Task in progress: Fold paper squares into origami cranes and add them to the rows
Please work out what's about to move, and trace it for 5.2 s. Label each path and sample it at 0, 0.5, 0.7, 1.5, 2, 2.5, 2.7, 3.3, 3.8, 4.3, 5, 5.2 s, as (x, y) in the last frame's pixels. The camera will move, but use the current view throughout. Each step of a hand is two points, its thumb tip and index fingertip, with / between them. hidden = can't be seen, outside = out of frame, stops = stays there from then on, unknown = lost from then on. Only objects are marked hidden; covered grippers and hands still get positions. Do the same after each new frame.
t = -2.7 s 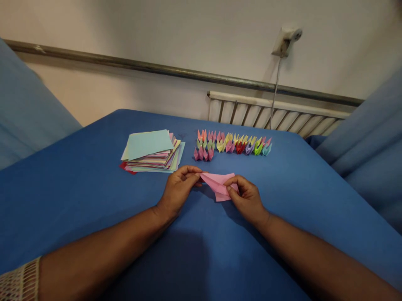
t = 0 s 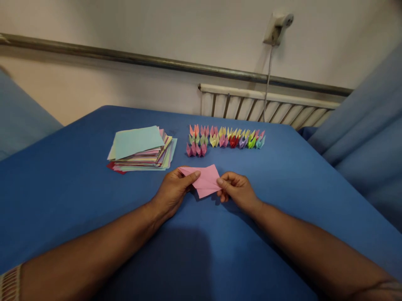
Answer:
pink folded origami paper: (206, 181) (204, 208) (199, 212) (210, 203) stops
left hand: (202, 173)/(201, 171) (216, 200)/(213, 191) (210, 206)/(214, 193) (214, 203)/(213, 195) (215, 209)/(212, 200) (213, 200)/(208, 203) (213, 200)/(209, 203) (212, 200)/(210, 202) (211, 200)/(207, 203) (212, 200)/(208, 202) (211, 200)/(207, 202) (212, 201)/(210, 197)
right hand: (216, 179)/(219, 186) (215, 187)/(216, 186) (213, 189)/(218, 191) (235, 192)/(225, 191) (233, 205)/(219, 202) (236, 205)/(219, 201) (234, 206)/(218, 200) (233, 203)/(220, 199) (232, 206)/(219, 201) (233, 215)/(218, 202) (234, 214)/(223, 194) (233, 212)/(224, 194)

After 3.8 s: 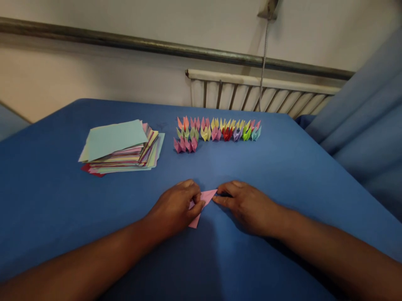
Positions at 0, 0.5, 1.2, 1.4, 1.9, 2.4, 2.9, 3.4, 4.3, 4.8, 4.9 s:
pink folded origami paper: (203, 203) (202, 204) (201, 204) (201, 204) (201, 205) (203, 206) (202, 206) (202, 206) (197, 210) stops
left hand: (202, 202)/(198, 205) (203, 202)/(199, 204) (202, 202)/(198, 204) (203, 202)/(202, 198) (207, 198)/(205, 197) (204, 198)/(200, 202) (203, 204)/(201, 205) (203, 206)/(204, 205) (195, 226)/(195, 215) (188, 226)/(199, 212) (188, 220)/(201, 207)
right hand: (226, 207)/(211, 202) (226, 217)/(210, 204) (228, 216)/(215, 194) (227, 214)/(216, 195) (222, 216)/(211, 195) (224, 216)/(214, 196) (215, 218)/(209, 192) (215, 224)/(208, 194) (192, 236)/(199, 195) (213, 224)/(199, 197) (210, 231)/(197, 202)

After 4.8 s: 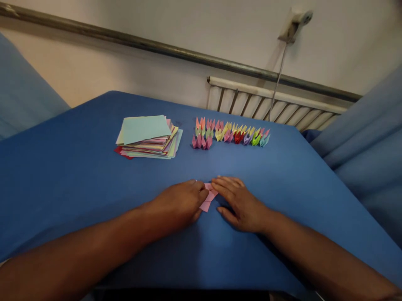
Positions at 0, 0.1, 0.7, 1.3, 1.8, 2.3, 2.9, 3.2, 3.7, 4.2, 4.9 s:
pink folded origami paper: (208, 197) (208, 197) (206, 185) (203, 168) (206, 173) (212, 177) (214, 176) (214, 176) (214, 176) (214, 175) (213, 178)
left hand: (200, 207)/(209, 198) (201, 202)/(211, 194) (205, 205)/(204, 194) (205, 170)/(205, 169) (209, 175)/(209, 172) (210, 193)/(215, 178) (210, 186)/(213, 186) (209, 180)/(207, 184) (207, 181)/(209, 179) (209, 187)/(209, 187) (210, 174)/(214, 173)
right hand: (221, 209)/(212, 184) (218, 213)/(209, 188) (208, 186)/(207, 186) (208, 175)/(212, 178) (210, 177)/(214, 168) (212, 177)/(215, 168) (220, 189)/(219, 183) (222, 181)/(225, 184) (221, 181)/(223, 182) (223, 182)/(225, 179) (218, 179)/(219, 178)

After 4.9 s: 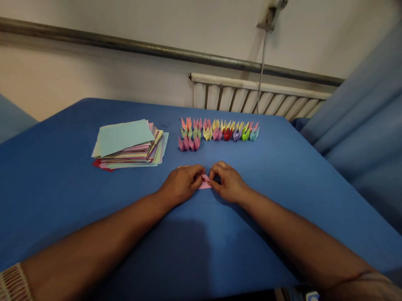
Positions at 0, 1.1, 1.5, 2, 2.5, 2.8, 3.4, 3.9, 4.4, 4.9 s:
pink folded origami paper: (205, 182) (204, 182) (200, 191) (199, 198) (199, 197) (198, 198) stops
left hand: (201, 178)/(205, 176) (199, 183)/(203, 181) (196, 185)/(200, 186) (196, 202)/(205, 198) unknown
right hand: (210, 182)/(211, 181) (211, 187)/(211, 182) (212, 180)/(209, 181) (204, 203)/(206, 193) (205, 203)/(208, 194) (204, 203)/(207, 194) (203, 204)/(208, 195) (200, 205)/(205, 196) (201, 204)/(205, 196) (201, 199)/(205, 194)

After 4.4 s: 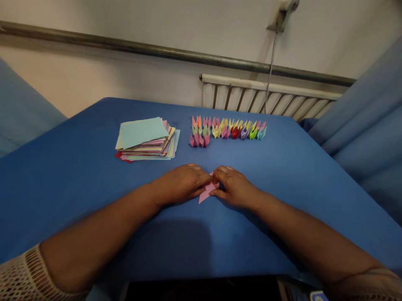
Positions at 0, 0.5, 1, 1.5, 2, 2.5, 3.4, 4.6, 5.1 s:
pink folded origami paper: (208, 190) (207, 190) (208, 188) (209, 186) (211, 185) (212, 182) (211, 186) (208, 166) (213, 169)
left hand: (208, 191)/(212, 187) (209, 191)/(211, 188) (209, 178)/(212, 178) (209, 181)/(212, 184) (211, 192)/(218, 180) (206, 198)/(216, 190) (205, 187)/(211, 183) (210, 165)/(209, 163) (218, 179)/(215, 167)
right hand: (210, 194)/(214, 186) (210, 189)/(214, 186) (215, 182)/(215, 184) (218, 189)/(214, 189) (223, 196)/(218, 196) (221, 189)/(215, 188) (216, 177)/(217, 176) (213, 177)/(214, 165) (220, 162)/(219, 170)

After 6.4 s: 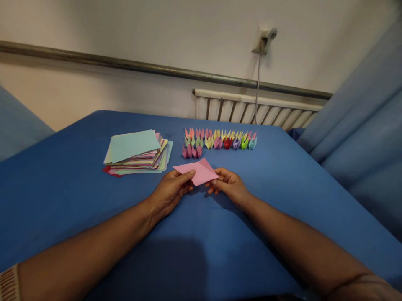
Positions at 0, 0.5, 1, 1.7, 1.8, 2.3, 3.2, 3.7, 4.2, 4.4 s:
pink folded origami paper: (200, 172) (199, 172) (202, 176) (205, 183) (207, 187) (210, 192) (204, 192) (201, 194) (202, 189) (203, 195)
left hand: (197, 173)/(199, 172) (199, 173)/(199, 174) (200, 175)/(202, 175) (205, 182)/(205, 182) (208, 186)/(209, 186) (210, 192)/(209, 183) (200, 176)/(203, 184) (205, 183)/(203, 183) (205, 182)/(201, 182) (207, 183)/(205, 184)
right hand: (211, 181)/(209, 176) (210, 181)/(207, 180) (207, 184)/(208, 184) (208, 186)/(209, 180) (207, 187)/(210, 180) (207, 185)/(212, 184) (208, 183)/(213, 187) (204, 190)/(209, 193) (203, 189)/(205, 191) (206, 184)/(207, 188)

